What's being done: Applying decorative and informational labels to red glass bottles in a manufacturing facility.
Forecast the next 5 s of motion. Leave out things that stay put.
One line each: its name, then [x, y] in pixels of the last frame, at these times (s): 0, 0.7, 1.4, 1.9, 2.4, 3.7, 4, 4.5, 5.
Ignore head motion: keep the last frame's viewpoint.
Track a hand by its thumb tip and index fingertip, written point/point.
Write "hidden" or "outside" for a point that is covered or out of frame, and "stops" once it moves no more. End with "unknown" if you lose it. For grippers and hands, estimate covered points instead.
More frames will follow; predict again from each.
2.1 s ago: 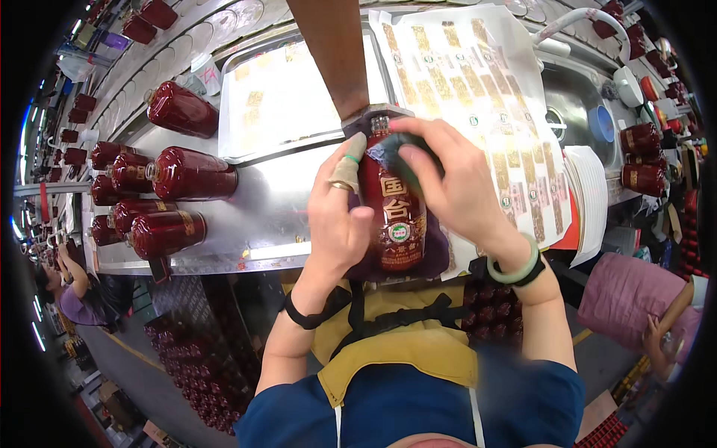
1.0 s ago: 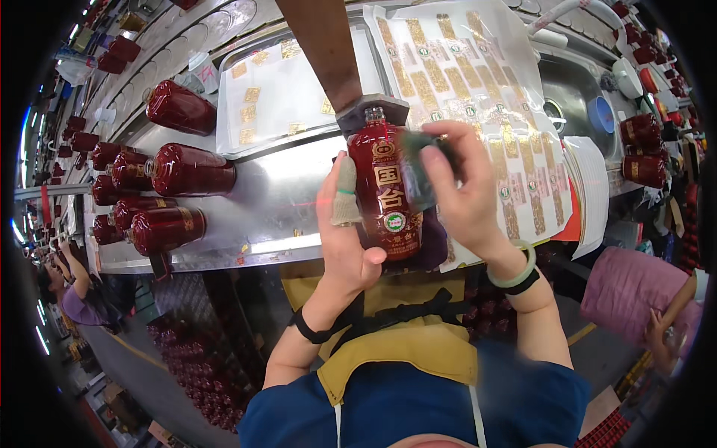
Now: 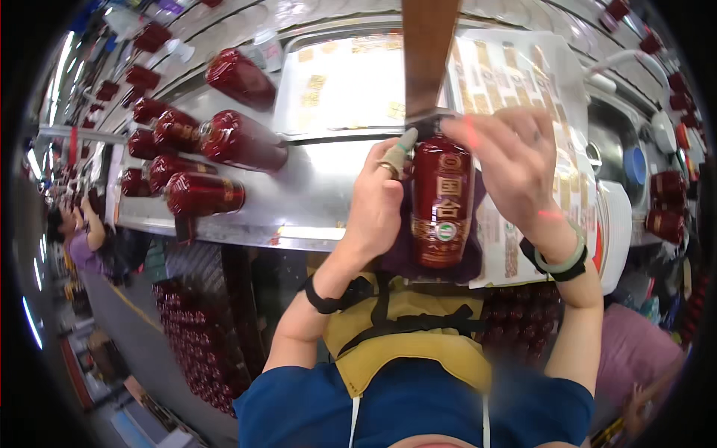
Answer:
green rubber squeegee: hidden hidden [471, 221] [435, 251] hidden [481, 222] [492, 214] [461, 228] [492, 215]
left hand: [392, 181]/[409, 139] [416, 290]/[395, 185] [433, 252]/[409, 191] [430, 251]/[410, 195] [424, 246]/[412, 199] [437, 248]/[431, 210] [431, 247]/[423, 211] [427, 241]/[397, 187] [438, 248]/[409, 188]
right hand: [461, 157]/[451, 131] [462, 234]/[449, 229] [469, 255]/[461, 248] [457, 269]/[447, 261] [454, 273]/[444, 267] [486, 210]/[494, 196] [485, 207]/[493, 193] [471, 216]/[476, 202] [495, 205]/[501, 193]

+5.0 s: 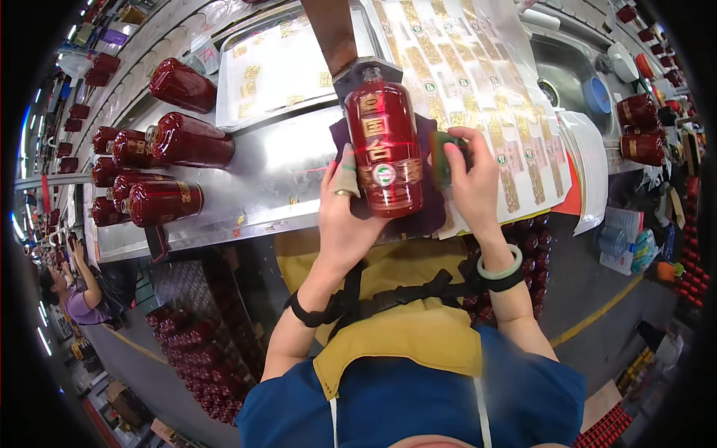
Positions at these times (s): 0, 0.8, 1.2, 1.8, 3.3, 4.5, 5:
red glass bottle with gold labels: [383, 143] [381, 147] [382, 147] [383, 144] [365, 137] [348, 173] [348, 173]
green rubber squeegee: [445, 157] [434, 179] [421, 178] [401, 187] [363, 199] hidden [516, 324]
red glass bottle with gold labels: hidden hidden hidden hidden [524, 369] [481, 352] [503, 305]
left hand: [398, 204]/[352, 147] [395, 212]/[346, 154] [392, 213]/[351, 156] [410, 210]/[337, 157] [361, 192]/[339, 150] [453, 261]/[459, 220] [458, 292]/[476, 241]
right hand: [446, 145]/[450, 132] [436, 164]/[442, 149] [421, 167]/[429, 151] [412, 208]/[399, 199] [386, 194]/[391, 185] [500, 364]/[491, 361] [535, 298]/[518, 270]

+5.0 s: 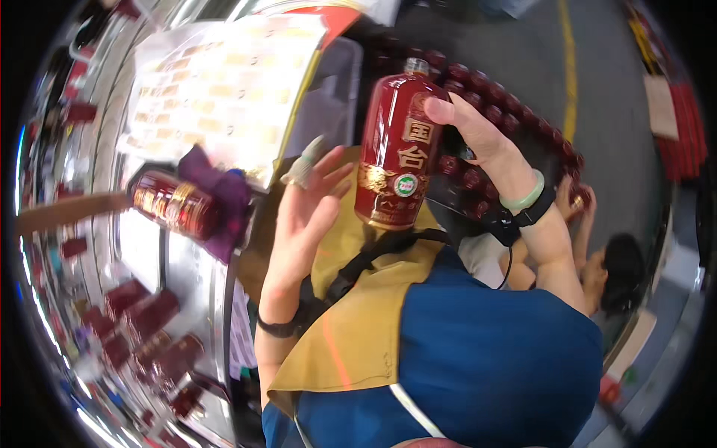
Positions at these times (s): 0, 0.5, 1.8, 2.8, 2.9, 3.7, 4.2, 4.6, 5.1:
green rubber squeegee: [454, 141] [256, 170] [263, 293] [270, 301] [273, 300] [273, 304] [284, 312] stops
red glass bottle with gold labels: [400, 148] [208, 254] [209, 302] [211, 306] [212, 306] [215, 310] [219, 312] [224, 311] [221, 320]
left hand: [328, 198]/[314, 142] [228, 268]/[235, 224] [226, 298]/[230, 275] [230, 301]/[229, 284] [232, 301]/[230, 284] [235, 317]/[236, 287] [236, 328]/[238, 283] [238, 335]/[241, 279] [233, 349]/[234, 277]
right hand: [417, 101]/[391, 106] [186, 180]/[217, 179] [296, 311]/[275, 320] [299, 315]/[279, 327] [298, 311]/[278, 322] [303, 318]/[284, 328] [314, 328]/[298, 339] [315, 333]/[296, 346] [312, 324]/[289, 331]

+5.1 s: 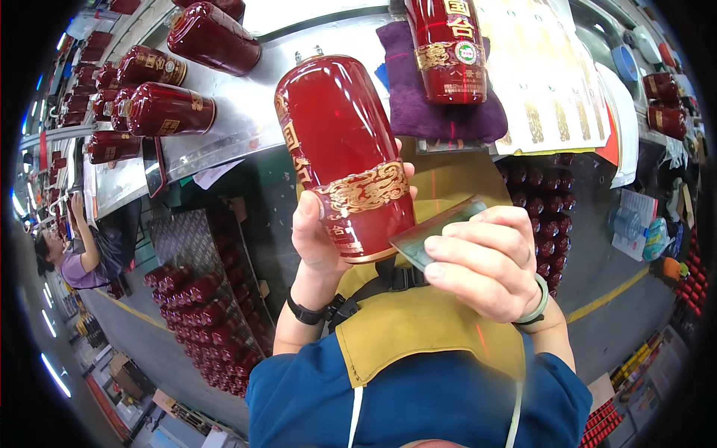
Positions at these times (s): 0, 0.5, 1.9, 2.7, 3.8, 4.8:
green rubber squeegee: [435, 234] [433, 240] [444, 221] [453, 206] [508, 177] [575, 120]
red glass bottle with gold labels: [345, 157] [346, 156] [365, 140] [382, 141] [375, 143] [475, 205]
left hand: [297, 191]/[368, 131] [280, 188]/[370, 132] [388, 172]/[384, 136] [384, 155]/[378, 130] [383, 156]/[373, 134] [453, 265]/[463, 170]
right hand: [437, 275]/[428, 264] [432, 276]/[428, 268] [444, 261]/[430, 256] [447, 246]/[438, 236] [513, 180]/[521, 179] [536, 113]/[530, 109]

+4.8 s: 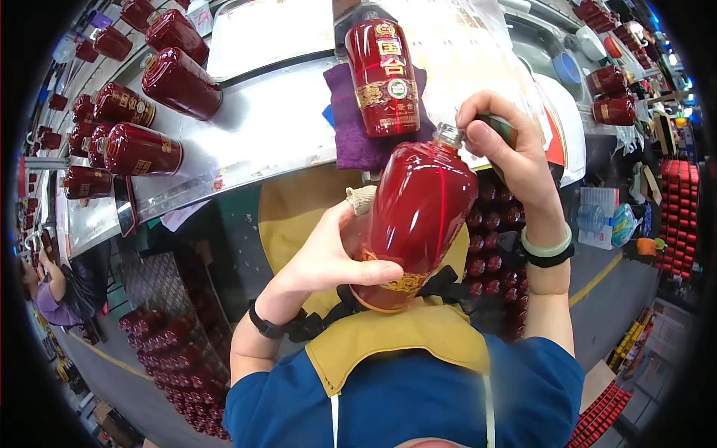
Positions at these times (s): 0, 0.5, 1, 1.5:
red glass bottle with gold labels: [414, 220] [482, 219] [491, 229] [487, 224]
left hand: [401, 273]/[404, 192] [417, 313]/[411, 181] [427, 290]/[423, 207] [432, 279]/[422, 201]
right hand: [460, 131]/[456, 129] [572, 192]/[536, 191] [578, 222]/[545, 222] [562, 214]/[532, 213]

